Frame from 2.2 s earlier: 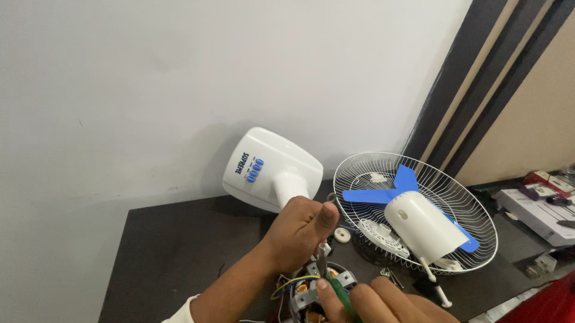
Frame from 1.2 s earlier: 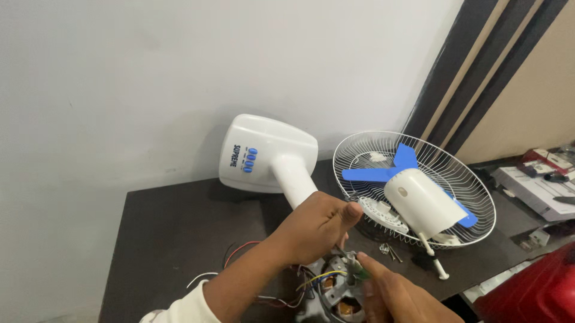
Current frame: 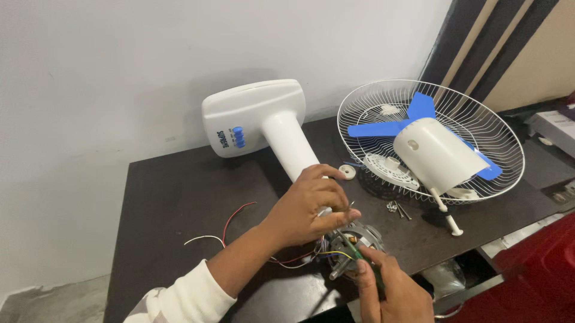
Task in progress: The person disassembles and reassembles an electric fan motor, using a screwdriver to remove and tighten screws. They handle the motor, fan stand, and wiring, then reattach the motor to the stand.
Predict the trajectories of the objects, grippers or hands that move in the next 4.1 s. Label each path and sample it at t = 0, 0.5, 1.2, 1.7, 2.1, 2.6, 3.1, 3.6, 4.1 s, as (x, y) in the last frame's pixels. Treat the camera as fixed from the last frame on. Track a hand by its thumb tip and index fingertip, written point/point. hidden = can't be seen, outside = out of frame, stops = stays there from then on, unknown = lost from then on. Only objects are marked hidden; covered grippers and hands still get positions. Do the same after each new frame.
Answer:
white fan stand with blue buttons: (278, 127) (279, 127) (280, 128) (282, 131) (283, 127) (280, 127) (231, 116) (158, 123) (141, 149)
metal fan motor with wires: (354, 251) (349, 249) (341, 249) (339, 249) (336, 251) (329, 253) (324, 239) (294, 194) (279, 178)
green-handled screwdriver: (356, 252) (346, 257) (344, 254) (350, 253) (366, 230) (352, 222) (340, 201) (311, 166) hidden
white plastic wing knob: hidden hidden hidden hidden hidden hidden hidden (238, 176) (225, 178)
left hand: (353, 221)/(341, 215) (332, 218)/(345, 218) (314, 244)/(311, 239) (308, 239)/(313, 223) (302, 213)/(296, 191) (296, 182)/(305, 167) (276, 176)/(283, 160) (223, 159)/(230, 140) (221, 159)/(221, 148)
right hand: (359, 261)/(366, 246) (353, 269)/(356, 257) (350, 266)/(356, 257) (358, 262)/(361, 255) (361, 256)/(362, 235) (325, 281)/(347, 223) (326, 258)/(339, 206) (315, 186)/(313, 173) (300, 148)/(291, 156)

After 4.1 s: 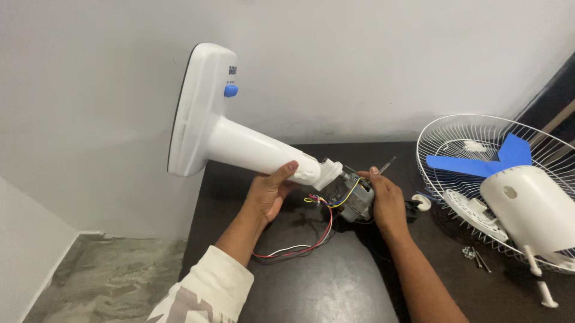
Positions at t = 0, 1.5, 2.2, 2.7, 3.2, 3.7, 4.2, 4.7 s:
white fan stand with blue buttons: (222, 140) (225, 130) (220, 129) (216, 151) (219, 165) (229, 160) (216, 156) (210, 155)
metal fan motor with wires: (351, 196) hidden (339, 187) stops
white plastic wing knob: (291, 184) (304, 168) (306, 168) (304, 171) (307, 174) (307, 163) (293, 164) (294, 165)
left hand: (293, 164)/(293, 153) (287, 156)/(290, 147) (281, 158)/(290, 146) (290, 163)/(299, 157) (296, 167)/(298, 157) (297, 164)/(296, 151) (284, 163)/(297, 154) (278, 157)/(286, 148)
right hand: (374, 169)/(359, 175) (319, 165)/(330, 187) (293, 164)/(308, 180) (289, 169)/(306, 180) (296, 171)/(307, 176) (307, 174)/(311, 168) (301, 161)/(290, 181) (325, 169)/(319, 155)

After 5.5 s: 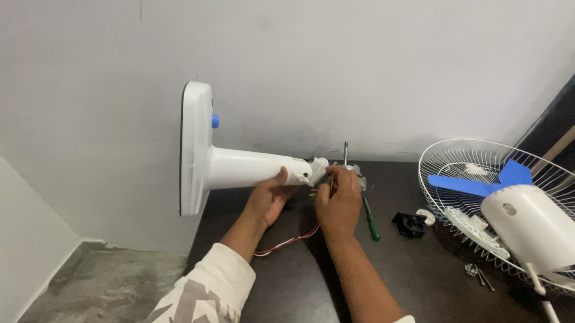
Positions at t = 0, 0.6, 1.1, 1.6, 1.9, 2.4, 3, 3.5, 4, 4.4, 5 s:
white plastic wing knob: (299, 175) (305, 178) (305, 183) (301, 181) (300, 178) (298, 174) (302, 173) (304, 173) (305, 177) (305, 180) (314, 182)
left hand: (282, 167)/(291, 163) (287, 168)/(297, 162) (289, 170)/(301, 165) (284, 170)/(298, 165) (282, 167)/(296, 163) (279, 166)/(294, 164) (282, 164)/(298, 159) (285, 164)/(300, 161) (285, 167)/(297, 161) (286, 168)/(298, 162) (292, 170)/(304, 162)
right hand: (325, 183)/(326, 172) (307, 185)/(319, 176) (304, 191)/(306, 186) (308, 193)/(306, 194) (304, 196)/(301, 180) (300, 199)/(293, 194) (299, 193)/(322, 165) (290, 198)/(293, 190) (303, 189)/(314, 178) (320, 184)/(314, 172) (306, 186)/(316, 178)

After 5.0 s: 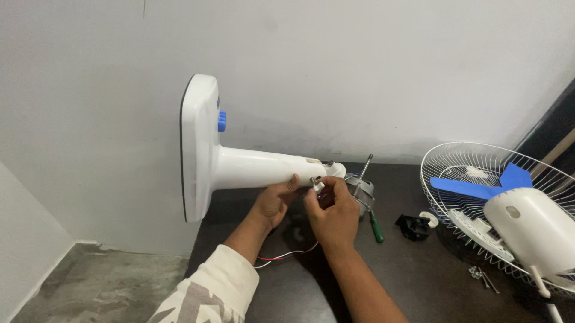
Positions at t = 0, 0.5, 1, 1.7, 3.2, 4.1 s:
green-handled screwdriver: (375, 223) (375, 223) (375, 223) (377, 225) (328, 163) (323, 167)
white plastic wing knob: (318, 186) (367, 197) (439, 250) (434, 244) stops
left hand: (297, 173)/(308, 165) (288, 167)/(299, 160) (293, 169)/(304, 162) (297, 170)/(299, 159) (289, 167)/(290, 155) (289, 168)/(290, 156)
right hand: (310, 190)/(320, 182) (357, 195)/(372, 195) (442, 253)/(452, 254) (378, 235)/(389, 226) (320, 160)/(325, 163) (311, 165)/(321, 162)

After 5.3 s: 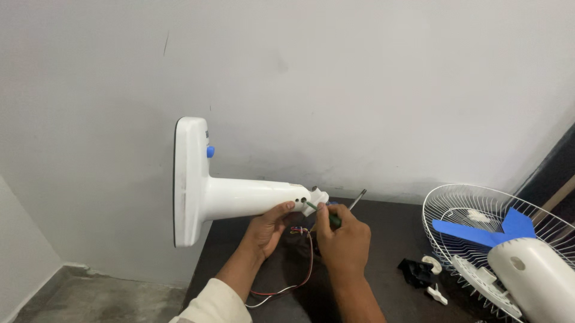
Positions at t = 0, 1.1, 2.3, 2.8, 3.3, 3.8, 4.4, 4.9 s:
white fan stand with blue buttons: (218, 197) (223, 188) (229, 178) (235, 181) (232, 177) (235, 176) (227, 168) (225, 179)
green-handled screwdriver: (329, 217) (310, 213) (306, 218) (310, 221) (306, 218) (310, 220) (306, 223) (312, 223)
left hand: (290, 204)/(291, 192) (292, 207)/(291, 192) (290, 210)/(287, 196) (289, 212)/(286, 199) (289, 210)/(287, 196) (289, 210)/(288, 196) (286, 209)/(280, 196) (284, 212)/(280, 198)
right hand: (320, 205)/(324, 212) (308, 218)/(314, 222) (306, 223)/(311, 218) (318, 220)/(308, 230) (307, 224)/(310, 217) (309, 219)/(314, 221) (306, 231)/(308, 225) (308, 221)/(310, 215)

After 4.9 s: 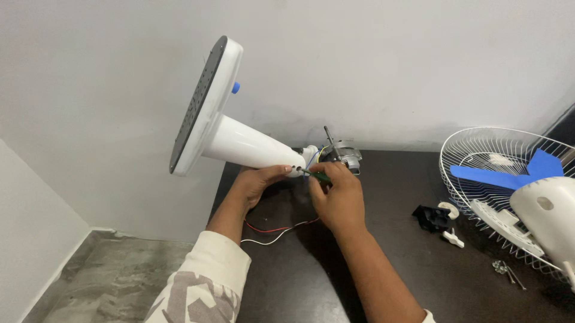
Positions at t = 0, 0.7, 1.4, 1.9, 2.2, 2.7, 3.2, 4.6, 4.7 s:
right hand: (313, 174)/(314, 168) (310, 176)/(315, 173) (315, 171)/(318, 184) (307, 174)/(315, 172) stops

